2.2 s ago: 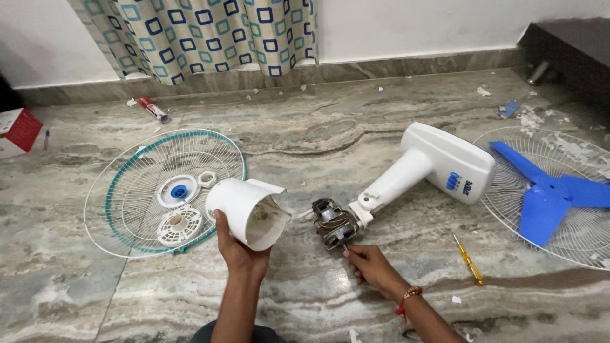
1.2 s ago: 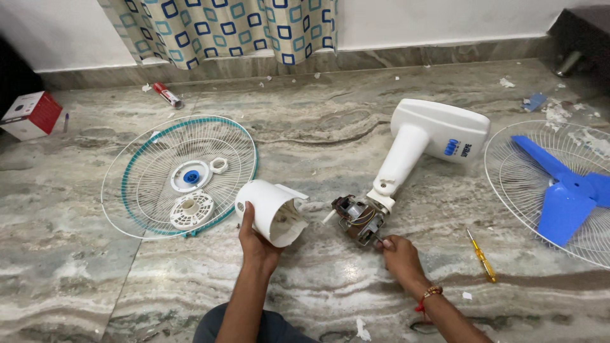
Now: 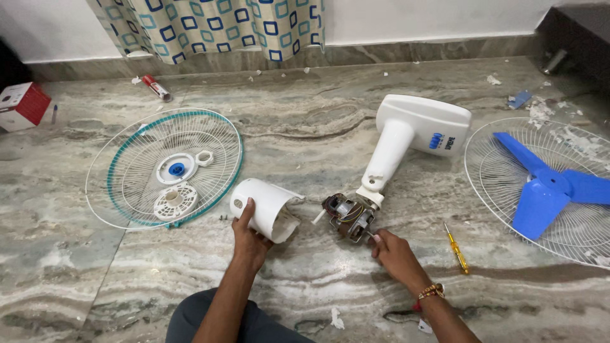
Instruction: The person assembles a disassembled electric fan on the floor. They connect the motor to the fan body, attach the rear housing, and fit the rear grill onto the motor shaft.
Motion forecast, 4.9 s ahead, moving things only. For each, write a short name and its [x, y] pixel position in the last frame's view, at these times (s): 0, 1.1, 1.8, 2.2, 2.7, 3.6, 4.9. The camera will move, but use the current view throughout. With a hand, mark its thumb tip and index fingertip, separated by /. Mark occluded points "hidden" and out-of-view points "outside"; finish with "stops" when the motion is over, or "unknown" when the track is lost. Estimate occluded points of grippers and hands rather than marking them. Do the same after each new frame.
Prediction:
white plastic motor housing: [265, 210] [285, 210] [278, 201] [294, 203] [295, 202] [295, 200] [311, 208]
left hand: [250, 201]/[250, 203] [275, 202]/[254, 210] [269, 198]/[245, 198] [286, 201]/[264, 194] [282, 199]/[264, 197] [279, 195]/[268, 195] [297, 205]/[281, 194]
right hand: [377, 237]/[373, 244] [369, 229]/[366, 243] [370, 234]/[369, 245] [372, 230]/[373, 246] [374, 230]/[374, 246] [361, 236]/[362, 253] [357, 242]/[355, 257]

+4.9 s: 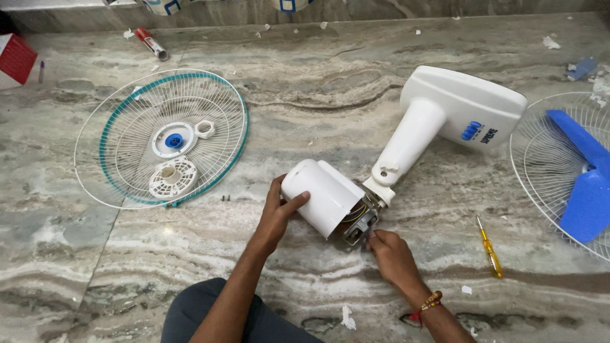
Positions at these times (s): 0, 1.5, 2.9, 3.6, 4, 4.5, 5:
white plastic motor housing: [322, 196] [313, 199] [294, 192] [307, 194] [305, 196] [306, 200] [311, 200]
left hand: [306, 194]/[289, 177] [301, 189]/[284, 195] [277, 182]/[265, 180] [286, 181]/[280, 178] [285, 183]/[280, 176] [286, 187]/[283, 176] [291, 187]/[284, 180]
right hand: [372, 235]/[369, 250] [383, 201]/[372, 197] [385, 207]/[378, 205] [375, 213]/[370, 210] [375, 213]/[370, 211] [375, 214]/[371, 211] [380, 211]/[376, 209]

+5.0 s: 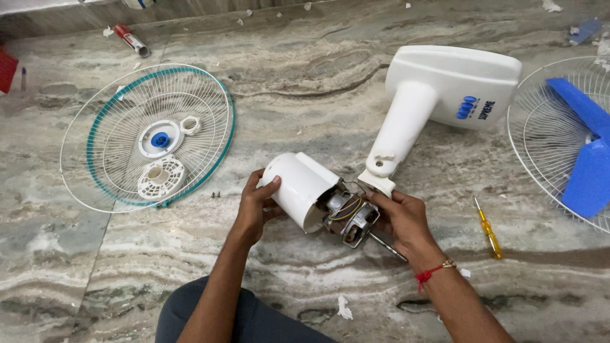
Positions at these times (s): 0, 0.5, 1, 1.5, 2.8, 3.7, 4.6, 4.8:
white plastic motor housing: [300, 190] [308, 189] [315, 190] [311, 192] [315, 182] [326, 187] [342, 198] [341, 197]
left hand: [277, 178]/[272, 172] [286, 180]/[279, 173] [295, 183]/[282, 172] [290, 187]/[281, 174] [303, 192]/[278, 166] [289, 178]/[289, 174] [302, 183]/[305, 177] [302, 181]/[304, 175]
right hand: [372, 196]/[368, 195] [374, 194]/[370, 190] [372, 193]/[370, 192] [384, 204]/[383, 199] [373, 230]/[373, 246] [372, 226]/[376, 242] [364, 228]/[369, 244] [363, 225]/[367, 241]

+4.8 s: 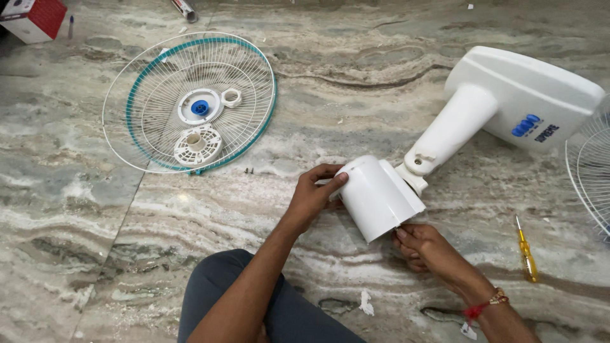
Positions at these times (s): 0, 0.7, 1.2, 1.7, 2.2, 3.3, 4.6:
white plastic motor housing: [379, 197] [378, 196] [375, 197] [376, 198] [379, 195] [371, 186] [361, 185]
white fan stand with motor: [457, 123] [462, 126] [464, 129] [464, 129] [464, 129] [464, 129] [482, 152]
left hand: [345, 175]/[345, 169] [344, 175]/[343, 166] [324, 183]/[313, 159] [373, 220]/[350, 169] [396, 244]/[375, 180] [378, 230]/[374, 174] [367, 231]/[363, 169]
right hand: [399, 229]/[400, 246] [400, 228]/[391, 243] [431, 220]/[424, 213] [445, 219]/[453, 197] [452, 213]/[452, 211] [485, 198]/[475, 214] [576, 184]/outside

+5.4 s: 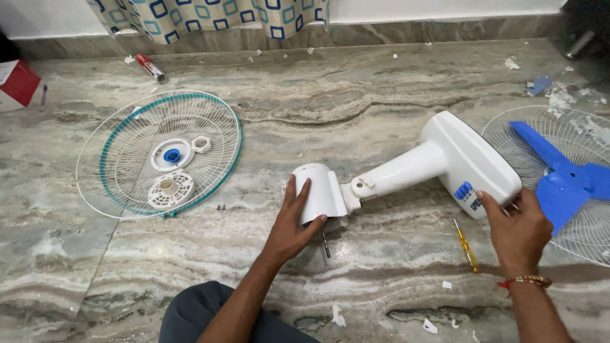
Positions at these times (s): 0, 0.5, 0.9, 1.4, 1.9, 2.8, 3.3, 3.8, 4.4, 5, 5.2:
left hand: [324, 219]/[308, 180] [293, 203]/[278, 180] [291, 214]/[278, 193] [325, 239]/[299, 186] [328, 230]/[310, 180] [321, 227]/[312, 182] [321, 230]/[305, 177] [315, 226]/[304, 178] [308, 210]/[288, 183] stops
right hand: [481, 194]/[506, 193] [476, 203]/[527, 185] [513, 198]/[538, 185] [431, 227]/[433, 207] [386, 257]/[396, 227] [389, 260]/[396, 229] [399, 242]/[408, 213] [385, 198]/[376, 166] [385, 196]/[377, 169] [384, 194]/[376, 172] [380, 196]/[375, 170]

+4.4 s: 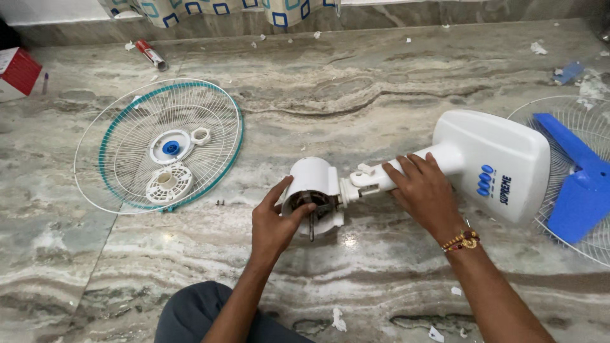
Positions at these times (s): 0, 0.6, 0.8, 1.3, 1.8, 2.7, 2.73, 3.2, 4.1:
white fan stand with motor: [424, 165] [424, 168] [425, 167] [425, 167] [426, 172] [421, 164] [421, 163] [436, 180] [435, 173]
yellow screwdriver: [479, 246] [479, 246] [479, 246] [479, 246] [479, 246] [479, 246] [479, 246] [479, 246] [473, 235]
left hand: [312, 208]/[292, 178] [309, 206]/[288, 179] [309, 205]/[288, 178] [311, 202]/[290, 175] [308, 183]/[278, 161] [324, 205]/[281, 162] [324, 206]/[282, 163] [327, 222]/[294, 164] [331, 220]/[291, 173]
right hand: [394, 193]/[386, 164] [393, 191]/[385, 167] [388, 193]/[384, 166] [390, 193]/[382, 164] [392, 194]/[384, 161] [418, 212]/[434, 174] [419, 213]/[434, 176] [421, 226]/[429, 198] [451, 256]/[467, 243]

